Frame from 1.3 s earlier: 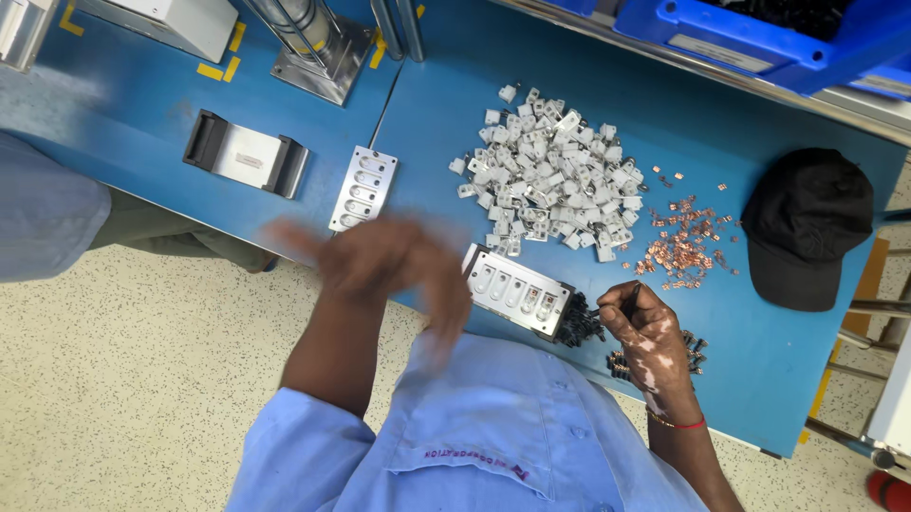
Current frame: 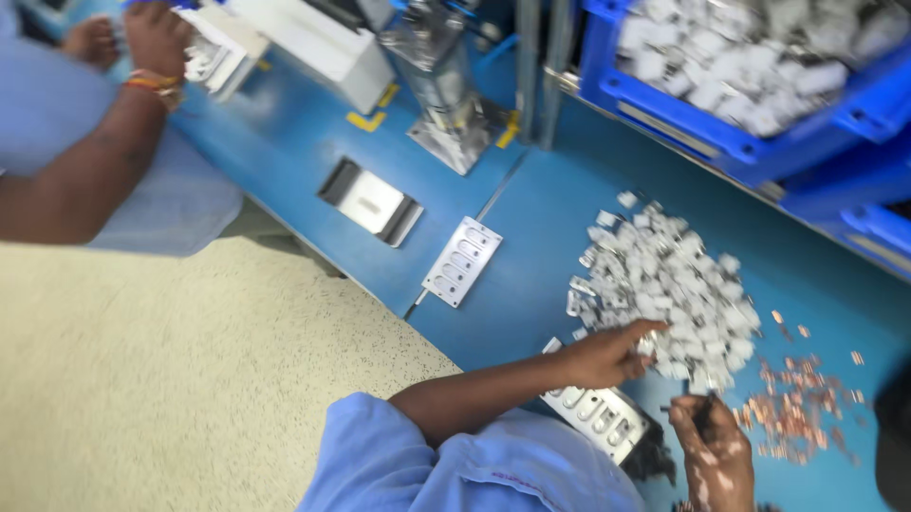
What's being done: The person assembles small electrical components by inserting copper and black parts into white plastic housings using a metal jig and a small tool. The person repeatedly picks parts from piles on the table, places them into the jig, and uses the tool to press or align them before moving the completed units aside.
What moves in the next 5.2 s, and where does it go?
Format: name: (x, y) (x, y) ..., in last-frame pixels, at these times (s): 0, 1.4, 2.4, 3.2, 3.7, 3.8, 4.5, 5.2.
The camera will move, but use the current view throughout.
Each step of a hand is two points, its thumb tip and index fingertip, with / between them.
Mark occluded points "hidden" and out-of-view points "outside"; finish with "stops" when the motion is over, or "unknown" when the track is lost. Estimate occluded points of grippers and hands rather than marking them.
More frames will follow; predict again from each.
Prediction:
black tweezers: (703, 412) (676, 406) (679, 392) (781, 416) (762, 414) (727, 404) (777, 423) (737, 401)
white plastic housing: (648, 344) hidden (637, 376) (674, 378) (671, 385) (655, 379) (583, 335) (582, 337)
left hand: (644, 366)/(662, 329) (639, 404)/(656, 389) (643, 389)/(657, 376) (687, 395)/(700, 384) (685, 400)/(702, 389) (672, 397)/(688, 387) (594, 347)/(594, 326) (658, 412)/(659, 413)
right hand: (671, 413)/(675, 405) (654, 414)/(655, 410) (666, 390)/(676, 382) (779, 419)/(777, 412) (753, 417)/(754, 413) (726, 411)/(724, 405) (763, 416)/(756, 419) (722, 398)/(730, 401)

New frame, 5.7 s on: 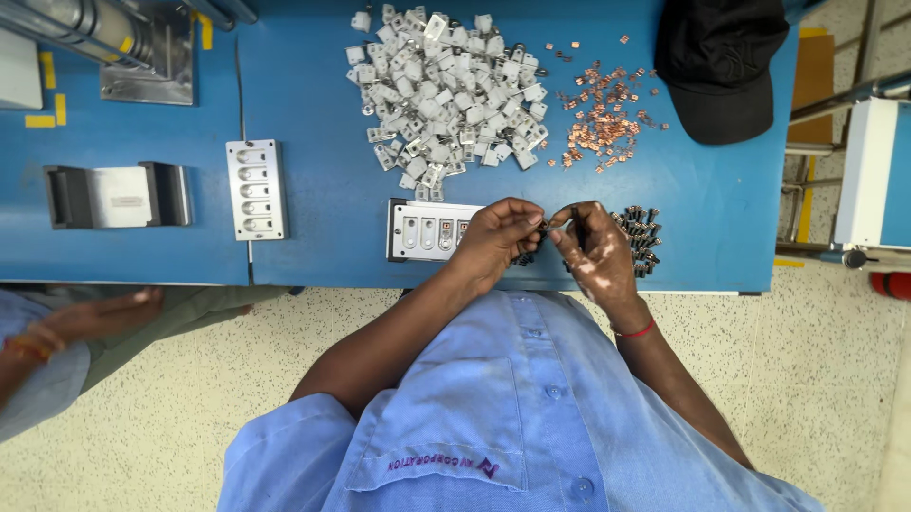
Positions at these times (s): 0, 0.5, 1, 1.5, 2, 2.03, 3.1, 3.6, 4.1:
black tweezers: (581, 230) (549, 226) (553, 224) (555, 270) (559, 246) (559, 241) (583, 231) (674, 274) hidden
white plastic housing: hidden hidden hidden hidden (482, 210) (486, 215) (520, 244) (443, 232) (436, 236)
small black part: (544, 225) (519, 226) (520, 222) hidden hidden hidden hidden hidden hidden
left hand: (537, 219)/(540, 216) (512, 222)/(512, 223) (509, 220)/(510, 220) (452, 200)/(441, 186) (480, 223)/(467, 210) (487, 228)/(474, 216) (516, 258)/(516, 238) (460, 241)/(446, 221) (440, 245)/(435, 222)
right hand: (551, 234)/(563, 222) (520, 234)/(530, 217) (520, 234)/(528, 217) (526, 288)/(523, 284) (532, 258)/(531, 244) (532, 254)/(534, 240) (583, 234)/(579, 228) (625, 277)/(624, 272) (710, 222)/(700, 227)

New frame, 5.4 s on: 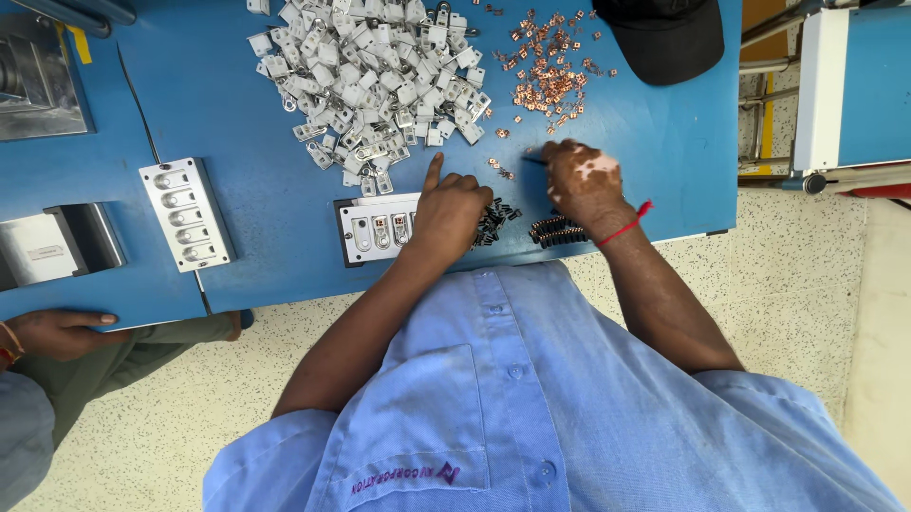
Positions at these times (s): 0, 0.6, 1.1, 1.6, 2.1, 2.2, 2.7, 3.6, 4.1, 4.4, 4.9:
black tweezers: (538, 159) (522, 160) (527, 151) (520, 223) (485, 205) (485, 205) (500, 207) (485, 276) (479, 206) (481, 220) (466, 224)
white plastic housing: hidden hidden hidden hidden hidden hidden hidden hidden (381, 158) (439, 212) (438, 222)
small black part: hidden (466, 209) (454, 212) (437, 204) (459, 218) (459, 218) (467, 212) hidden hidden hidden hidden
left hand: (476, 213)/(485, 205) (464, 219)/(468, 205) (458, 217)/(458, 204) (450, 206)/(446, 198) (457, 219)/(454, 211) (455, 221)/(451, 214) (461, 220)/(457, 214) (369, 182)/(371, 157) (387, 179)/(368, 160) (452, 232)/(447, 207) (457, 247)/(450, 219)
right hand: (555, 171)/(549, 161) (528, 172)/(537, 158) (523, 165)/(523, 159) (496, 235)/(498, 231) (464, 222)/(473, 200) (463, 223)/(472, 201) (476, 221)/(481, 200) (472, 294)/(471, 287) (464, 232)/(465, 216) (461, 234)/(457, 213) (457, 238)/(444, 209)

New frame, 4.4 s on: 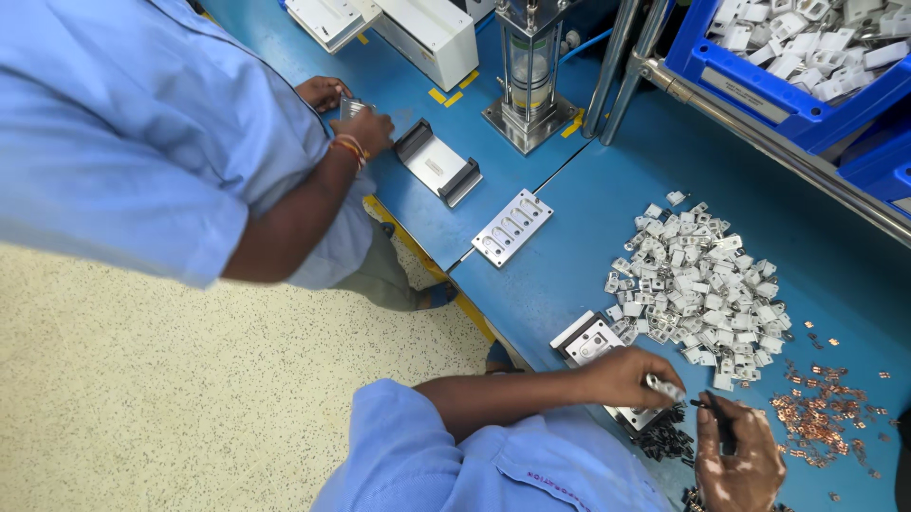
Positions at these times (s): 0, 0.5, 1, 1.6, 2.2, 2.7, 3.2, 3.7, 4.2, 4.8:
black tweezers: (720, 424) (704, 414) (800, 443) (804, 413) (783, 408) (734, 407) (782, 427) (759, 424) (757, 426) (713, 401)
five-slot metal jig plate: (612, 370) (612, 370) (612, 370) (612, 370) (612, 370) (612, 370) (612, 370) (612, 370) (480, 151) (419, 142)
white plastic housing: (663, 387) (665, 390) (678, 399) (676, 380) (680, 379) (667, 385) (604, 322) (584, 308) hidden hidden
left hand: (671, 406)/(681, 391) (676, 418)/(684, 399) (688, 423)/(695, 404) (686, 400)/(700, 388) (693, 396)/(703, 384) (680, 399)/(701, 388) (608, 329)/(620, 311) (581, 344)/(583, 346) (474, 158)/(486, 165) (421, 138)/(426, 145)
right hand: (697, 415)/(703, 402) (690, 413)/(696, 391) (783, 441)/(786, 435) (796, 417)/(804, 412) (776, 407)/(780, 400) (728, 408)/(727, 402) (773, 428)/(772, 421) (750, 424)/(750, 418) (750, 425)/(752, 417) (708, 403)/(710, 395)

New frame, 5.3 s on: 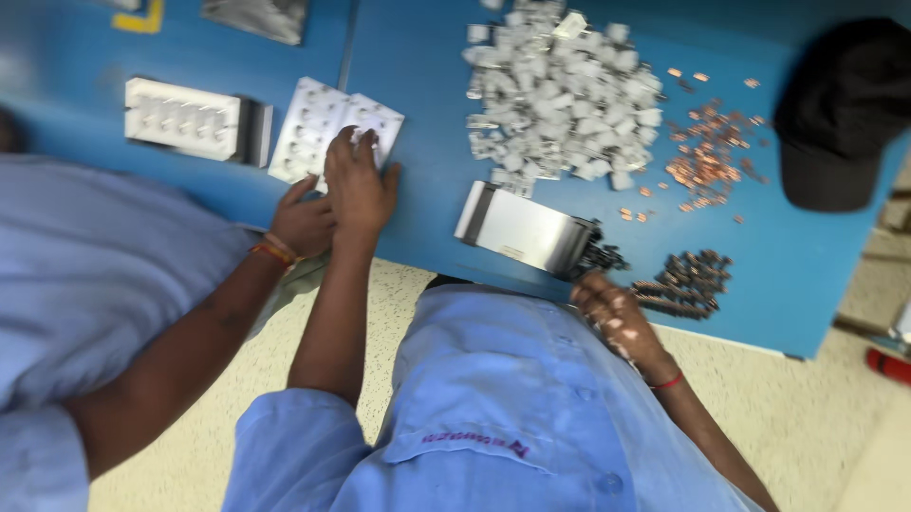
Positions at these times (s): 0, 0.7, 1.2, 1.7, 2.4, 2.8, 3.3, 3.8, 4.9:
black tweezers: (598, 302) (598, 378) (597, 398) (637, 378) (603, 312) (591, 295) (577, 272) (572, 269) (704, 284)
five-slot metal jig plate: (366, 139) (366, 139) (366, 139) (366, 139) (366, 157) (354, 139) (518, 235) (532, 242) (567, 245)
left hand: (395, 168)/(367, 133) (433, 158)/(422, 134) (451, 151)/(439, 126) (451, 167)/(441, 140) (408, 162)/(378, 114) (380, 129)/(339, 99) (491, 216)/(487, 211) (506, 232)/(481, 235) (566, 221)/(548, 216)
right hand: (587, 301)/(581, 299) (597, 383)/(598, 359) (594, 399)/(585, 398) (623, 377)/(627, 368) (590, 309)/(587, 296) (570, 291)/(569, 275) (539, 288)/(577, 246) (556, 280)/(600, 238) (694, 271)/(691, 269)

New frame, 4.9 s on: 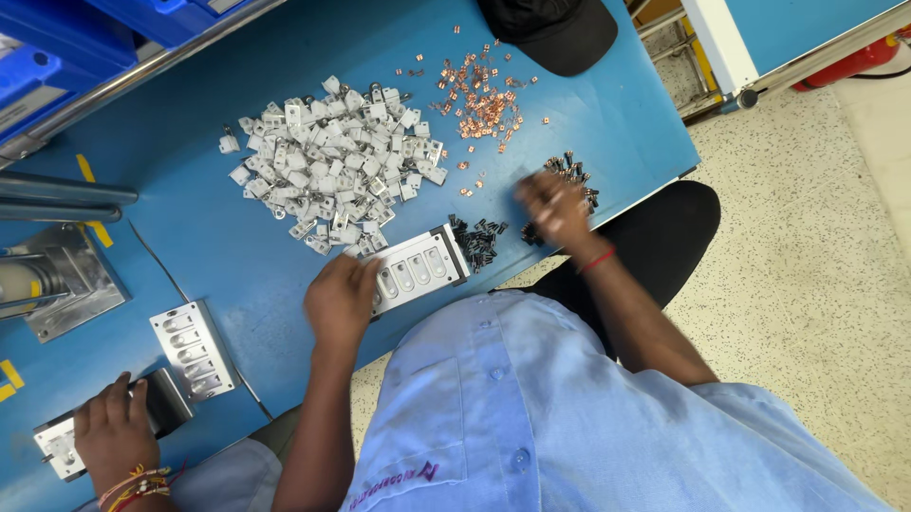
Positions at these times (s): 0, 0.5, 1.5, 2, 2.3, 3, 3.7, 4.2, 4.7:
black tweezers: (538, 196) (570, 137) (464, 226) (489, 229) (488, 220) (586, 160) (593, 154) (503, 205) (468, 242)
white plastic housing: hidden hidden (443, 245) (443, 248) (404, 268) (434, 257) (439, 273) hidden hidden
left hand: (381, 265)/(366, 272) (440, 188)/(439, 166) (455, 255)/(457, 235) (455, 259)/(456, 237) (417, 271)/(413, 250) (443, 264)/(429, 246) (428, 190)/(427, 182) (430, 259)/(426, 243) (450, 253)/(449, 233)
right hand: (520, 196)/(521, 193) (561, 154)/(572, 144) (465, 244)/(455, 223) (487, 234)/(484, 226) (495, 228)/(484, 225) (580, 168)/(584, 157) (592, 163)/(600, 155) (487, 209)/(490, 204) (444, 255)/(449, 236)

